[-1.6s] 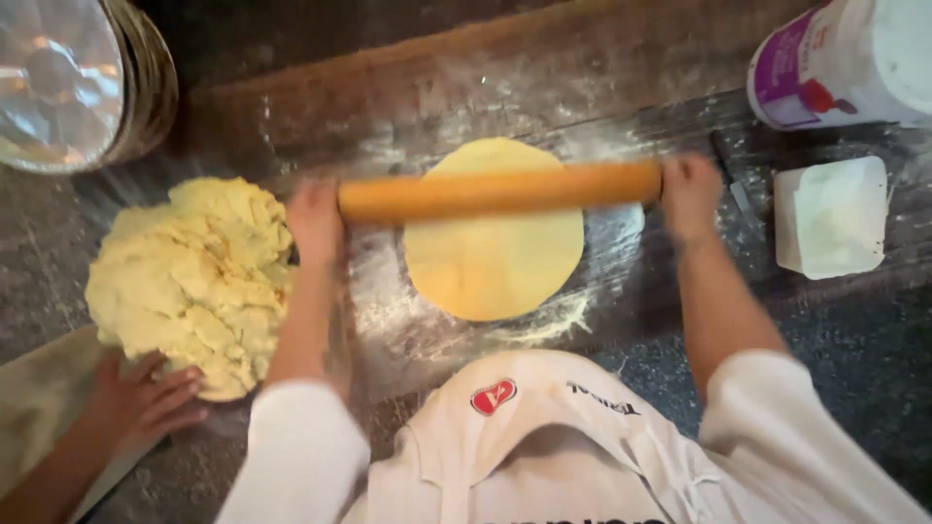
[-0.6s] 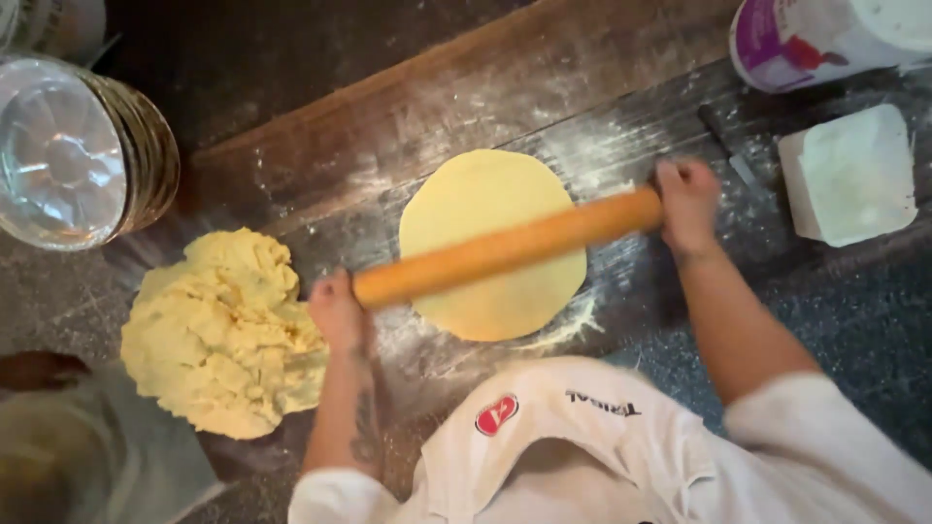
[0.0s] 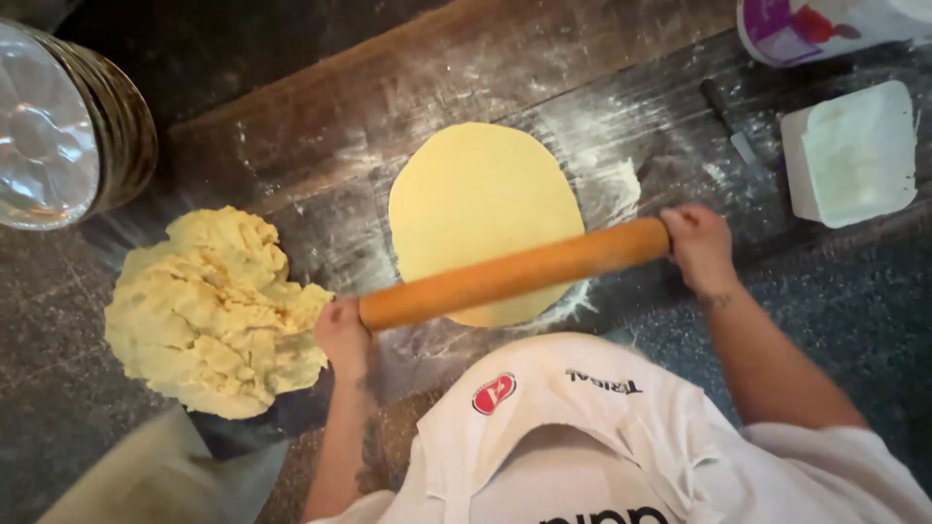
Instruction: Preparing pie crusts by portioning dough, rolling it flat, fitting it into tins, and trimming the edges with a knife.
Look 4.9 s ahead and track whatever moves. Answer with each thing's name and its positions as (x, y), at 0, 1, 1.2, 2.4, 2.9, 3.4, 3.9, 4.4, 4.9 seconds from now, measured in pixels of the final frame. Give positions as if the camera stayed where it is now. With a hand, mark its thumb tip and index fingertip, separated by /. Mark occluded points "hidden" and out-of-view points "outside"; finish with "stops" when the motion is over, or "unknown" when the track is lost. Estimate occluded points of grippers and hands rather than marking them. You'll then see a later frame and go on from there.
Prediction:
wooden rolling pin: (514, 274) (533, 295) (525, 299) (642, 136) (642, 136) (642, 136) (633, 120) (502, 217) (497, 234)
left hand: (354, 298)/(357, 302) (370, 325)/(374, 330) (365, 313)/(366, 314) (470, 151)/(446, 137) (450, 172)/(448, 170) (421, 268)/(424, 267) (441, 271)/(442, 267) (305, 253)/(330, 241) (337, 242)/(341, 246)
right hand: (663, 213)/(666, 219) (676, 224)/(684, 228) (661, 247)/(672, 237) (570, 259)/(577, 247) (548, 276)/(550, 270) (558, 190)/(554, 186) (660, 198)/(671, 172) (562, 247)/(554, 200) (679, 171)/(676, 187)

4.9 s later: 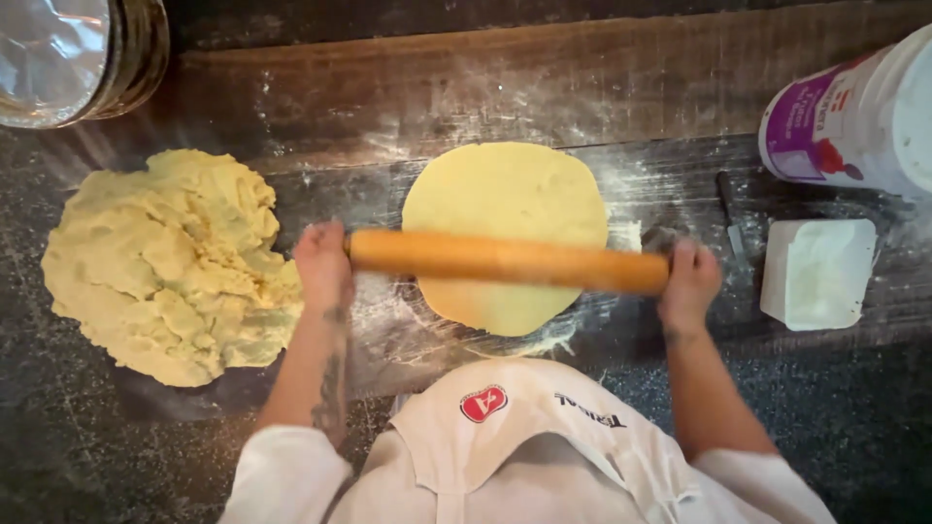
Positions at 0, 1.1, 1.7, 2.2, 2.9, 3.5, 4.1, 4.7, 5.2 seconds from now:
wooden rolling pin: (510, 261) (502, 187) (557, 340) (506, 210) (659, 205) (721, 211) stops
round sheet of pie dough: (504, 233) (504, 233) (504, 233) (504, 233) (502, 240) (511, 243) (505, 250) (486, 254) (497, 239)
left hand: (337, 223)/(340, 229) (320, 201)/(324, 209) (378, 361)/(385, 384) (328, 260)/(341, 277) (562, 327)/(566, 269) (481, 161)/(467, 135) (457, 190)/(461, 186) (417, 265)/(412, 261) (442, 349)/(440, 375)
right hand: (681, 245)/(673, 258) (655, 126)/(650, 128) (686, 277)/(684, 280) (642, 133)/(637, 139) (646, 264)/(682, 233) (601, 275)/(621, 257) (552, 302)/(555, 293) (568, 230)/(568, 219) (696, 260)/(739, 233)

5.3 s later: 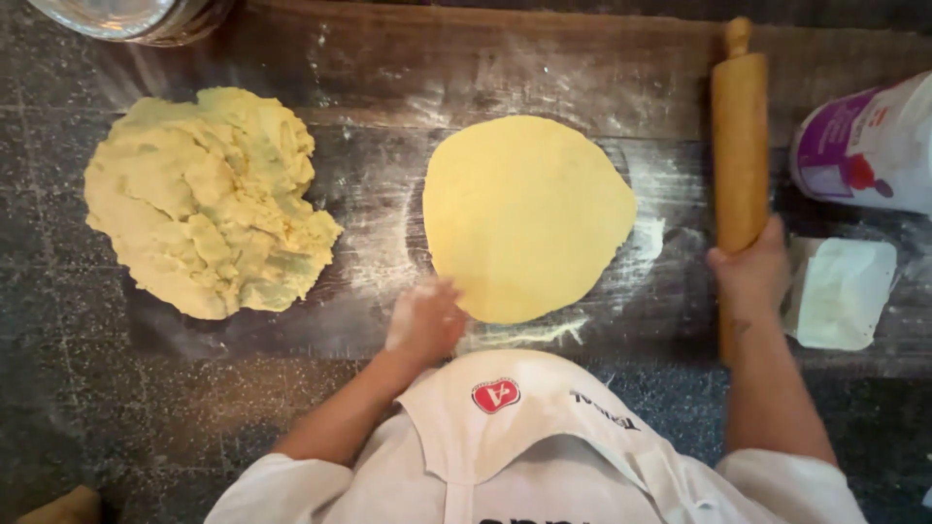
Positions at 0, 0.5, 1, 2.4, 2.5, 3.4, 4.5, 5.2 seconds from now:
wooden rolling pin: (743, 196) (530, 228) (537, 137) (553, 316) (552, 326) (728, 234) stops
round sheet of pie dough: (526, 218) (526, 218) (526, 218) (526, 218) (526, 218) (530, 215) (451, 187) (371, 180)
left hand: (459, 315)/(459, 296) (361, 200)/(365, 200) (361, 94)/(363, 110) (393, 320)/(398, 331) (392, 316)/(397, 327) (498, 264)/(469, 212) (430, 118)/(473, 111) (348, 117)/(345, 150)
right hand: (712, 255)/(754, 228) (557, 259)/(544, 211) (713, 116)/(713, 126) (696, 261)/(701, 269) (706, 271)/(709, 278) (652, 241)/(676, 224) (386, 224)/(382, 216) unknown

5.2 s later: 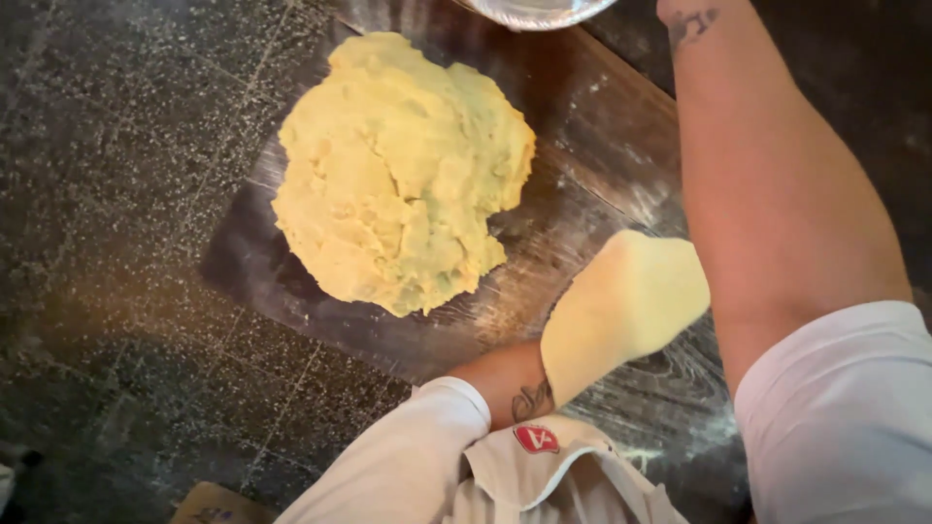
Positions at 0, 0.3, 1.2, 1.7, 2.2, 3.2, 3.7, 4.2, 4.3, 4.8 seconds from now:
round sheet of pie dough: (623, 309) (618, 319) (578, 314) (623, 342) (639, 349) (651, 364) (646, 360) (642, 341) (634, 350) (630, 358)
round foil pie tin: hidden (823, 212) (666, 378) (660, 365) hidden hidden hidden hidden hidden hidden
left hand: (687, 271)/(674, 304) (779, 388)/(775, 414) (789, 400)/(793, 405) (791, 365)/(797, 358) (593, 299)/(591, 282) (630, 260)/(650, 263) (684, 256)/(696, 279) (701, 244)/(708, 281) (699, 238)/(703, 278) (677, 224)/(698, 283)

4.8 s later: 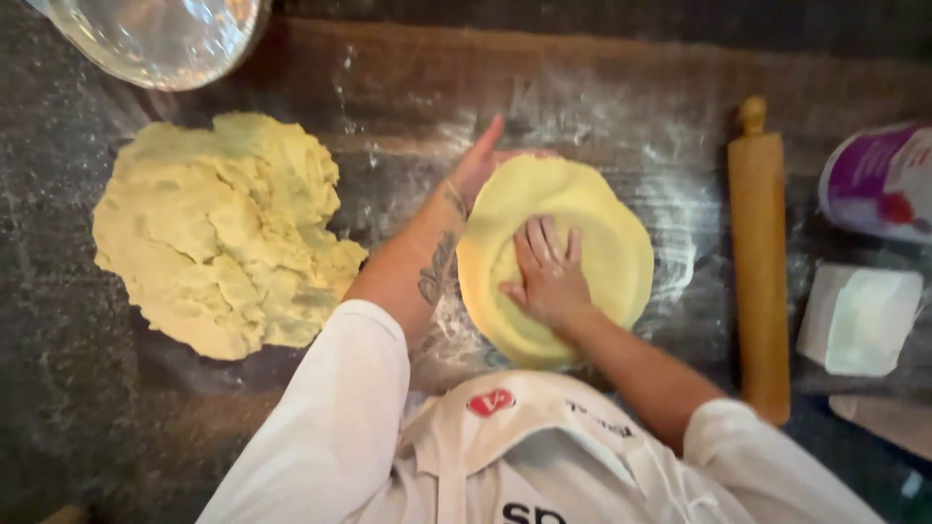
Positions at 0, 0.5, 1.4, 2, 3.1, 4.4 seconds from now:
round sheet of pie dough: (553, 259) (554, 258) (540, 244) (540, 248) (528, 258) (521, 233)
left hand: (498, 121)/(554, 162) (480, 133)/(542, 170) (475, 121)/(542, 152) (463, 115)/(533, 144) (450, 116)/(512, 145) (436, 121)/(495, 146)
right hand: (500, 290)/(516, 235) (509, 269)/(524, 225) (494, 276)/(510, 219) (487, 271)/(504, 212) (468, 275)/(469, 221) (477, 282)/(480, 212)

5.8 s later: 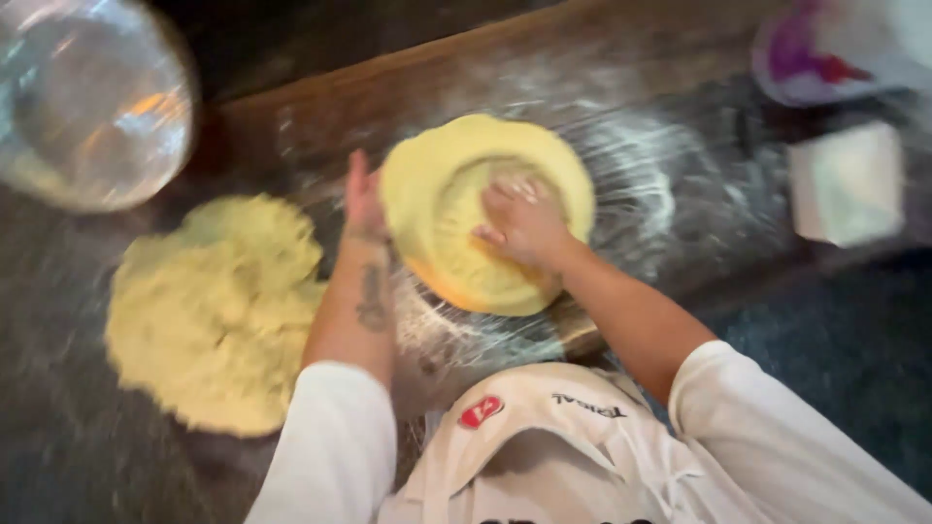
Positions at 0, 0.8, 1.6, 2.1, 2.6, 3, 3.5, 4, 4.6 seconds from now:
black-handled knife: hidden (773, 143) (532, 356) (506, 356) (501, 345) (513, 340) (522, 332) (530, 339) (553, 332)
left hand: (365, 151)/(418, 148) (433, 299)/(458, 287) (487, 291)/(482, 279) (491, 295)/(491, 286) (487, 302)/(488, 295) (484, 303)/(485, 297) (509, 276)/(503, 271) (551, 262)/(531, 203) (551, 262)/(530, 204)
right hand: (482, 228)/(496, 183) (751, 147)/(754, 152) (535, 334)/(531, 327) (513, 337)/(509, 330) (510, 328)/(504, 325) (522, 328)/(517, 322) (520, 324)/(515, 316) (533, 334)/(524, 326) (551, 327)/(548, 318)

